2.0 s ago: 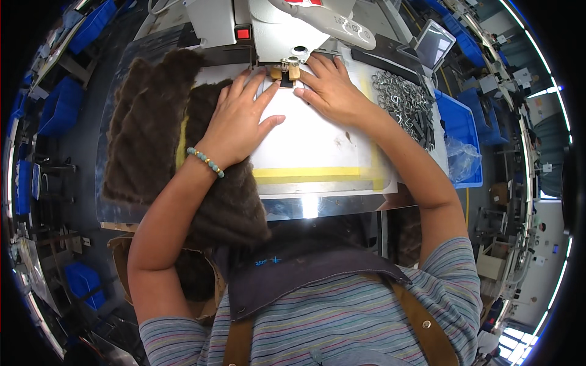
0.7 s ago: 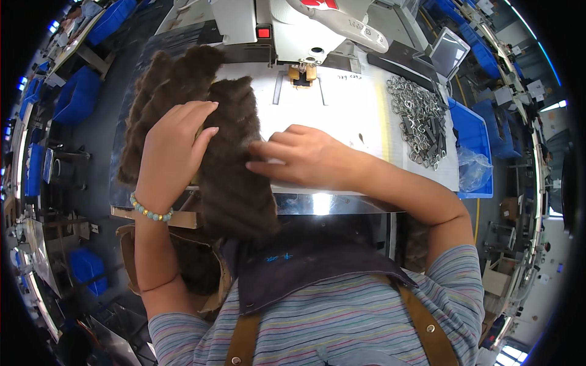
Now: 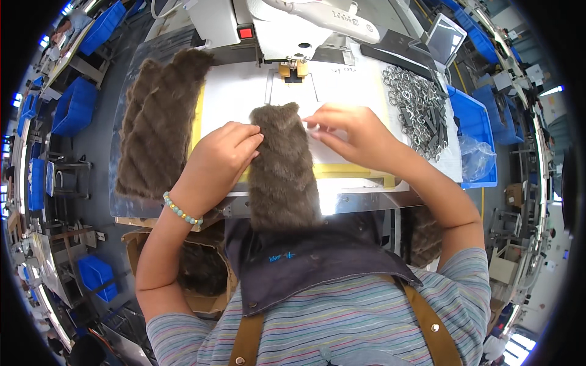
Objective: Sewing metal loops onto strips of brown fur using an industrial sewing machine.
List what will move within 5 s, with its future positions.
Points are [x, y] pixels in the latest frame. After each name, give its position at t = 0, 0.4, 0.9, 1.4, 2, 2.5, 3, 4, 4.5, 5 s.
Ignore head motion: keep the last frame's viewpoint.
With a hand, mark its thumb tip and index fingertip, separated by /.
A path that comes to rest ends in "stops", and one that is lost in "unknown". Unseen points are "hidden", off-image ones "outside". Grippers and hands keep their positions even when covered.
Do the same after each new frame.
brown fur strip: [284, 167] [283, 168] [295, 158] [293, 154] [292, 156] [294, 157] [294, 157] [293, 155] [297, 156] [298, 156]
metal loop with black tab: hidden hidden hidden hidden hidden hidden hidden hidden [402, 101] [370, 88]
left hand: [253, 154]/[259, 138] [249, 154]/[260, 141] [265, 120]/[276, 109] [263, 101]/[273, 93] [271, 98]/[273, 85] [271, 101]/[275, 86] [266, 98]/[270, 87] [276, 101]/[278, 92] [280, 102]/[280, 93] [306, 114]/[310, 97]
right hand: [317, 141]/[304, 128] [297, 127]/[293, 119] [314, 100]/[312, 96] [309, 88]/[308, 85] [315, 94]/[309, 84] [316, 97]/[308, 85] [313, 95]/[309, 85] [434, 107]/[436, 104] [405, 102]/[405, 99] [376, 88]/[372, 82]

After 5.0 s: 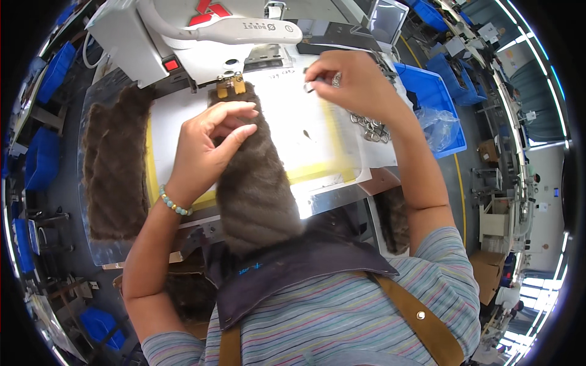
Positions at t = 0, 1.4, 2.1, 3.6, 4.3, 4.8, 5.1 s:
metal loop with black tab: [310, 86] [238, 113] [232, 104] [233, 102] [233, 101] [234, 94] [234, 94]
left hand: [249, 129]/[250, 111] [219, 108]/[229, 105] [218, 105]/[224, 106] [233, 128]/[232, 117] [234, 130]/[232, 116] [237, 127]/[239, 108] [237, 129]/[238, 109]
right hand: [316, 85]/[312, 80] [250, 111]/[245, 110] [248, 120]/[244, 110] [247, 109]/[245, 103] [247, 109]/[241, 102] [239, 92]/[241, 90] [246, 105]/[239, 96]

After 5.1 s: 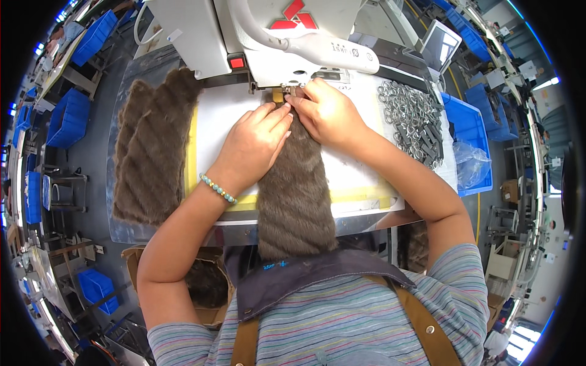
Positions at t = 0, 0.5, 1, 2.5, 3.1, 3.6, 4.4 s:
brown fur strip: [295, 177] [294, 179] [292, 180] [295, 176] [296, 176] [298, 176] [375, 180]
metal loop with black tab: [287, 99] [286, 101] [285, 102] [289, 100] [288, 104] [288, 104] [442, 155]
left hand: [285, 134]/[289, 115] [284, 132]/[287, 113] [283, 133]/[286, 117] [284, 130]/[287, 109] [282, 133]/[280, 118] [270, 118]/[263, 107] [280, 137]/[290, 113]
right hand: [297, 112]/[292, 102] [297, 116]/[294, 106] [300, 118]/[290, 103] [300, 112]/[292, 99] [305, 117]/[297, 105] [299, 114]/[302, 114] [465, 165]/[460, 155]

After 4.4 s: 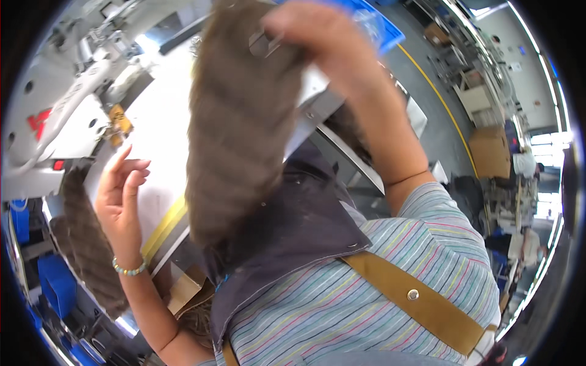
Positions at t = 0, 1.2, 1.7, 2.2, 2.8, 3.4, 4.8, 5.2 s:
brown fur strip: [240, 124] [374, 121] [355, 143] stops
metal loop with black tab: [264, 43] [394, 82] hidden hidden hidden hidden hidden hidden
left hand: [135, 171]/[130, 145] [77, 232]/[67, 222] [82, 226]/[68, 216] [91, 238]/[73, 229] [134, 161]/[127, 159] [133, 161]/[130, 161] stops
right hand: [296, 27]/[287, 24] [400, 76]/[404, 79] [278, 15]/[272, 12] [187, 35]/[185, 34] [182, 39]/[182, 40] [183, 36]/[184, 35] [180, 47]/[179, 38] [183, 45]/[182, 38]

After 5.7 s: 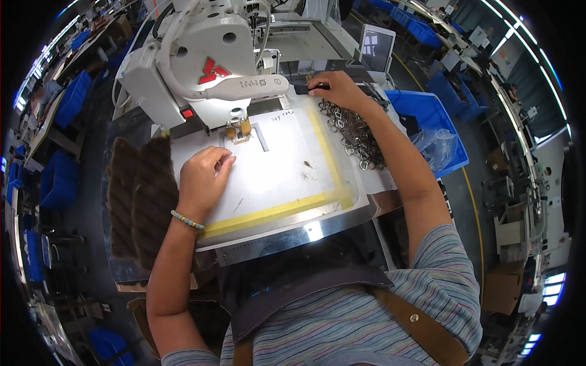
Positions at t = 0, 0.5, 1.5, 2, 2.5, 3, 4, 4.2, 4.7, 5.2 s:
brown fur strip: [156, 197] [156, 197] [156, 197] [156, 197] [156, 197] [156, 197] [156, 197] [156, 197] [164, 213] [218, 224]
flat black backing strip: [309, 89] [310, 89] [307, 88] [262, 127] [245, 135] [243, 132] stops
left hand: [231, 160]/[228, 157] [231, 159]/[227, 157] [233, 160]/[230, 156] [236, 164]/[232, 153] [239, 165]/[235, 144] [245, 166]/[239, 140] [243, 168]/[235, 143] [195, 183]/[190, 162] [156, 190]/[142, 165] [212, 232]/[197, 188]
right hand: [311, 93]/[310, 88] [313, 94]/[312, 87] [311, 93]/[309, 91] [282, 133]/[275, 115] [259, 124]/[252, 106] [256, 128]/[249, 116] [264, 152]/[253, 131] [264, 151]/[252, 130] [264, 150]/[253, 129] [258, 160]/[248, 141]

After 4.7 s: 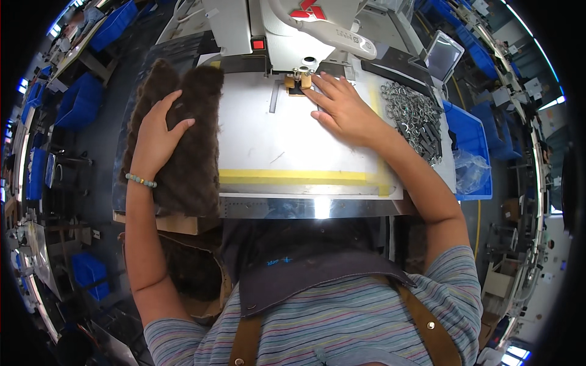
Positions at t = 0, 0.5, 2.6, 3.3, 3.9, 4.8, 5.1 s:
brown fur strip: [190, 146] [253, 171] [249, 171] [254, 173] [259, 170] [307, 168] [304, 167]
left hand: [188, 121]/[179, 92] [241, 179]/[241, 127] unknown
right hand: [315, 112]/[308, 89] [310, 119]/[303, 98] [318, 134]/[328, 135] [320, 140]/[315, 127] [341, 140]/[321, 129] [317, 106]/[309, 97] [321, 118]/[317, 104]

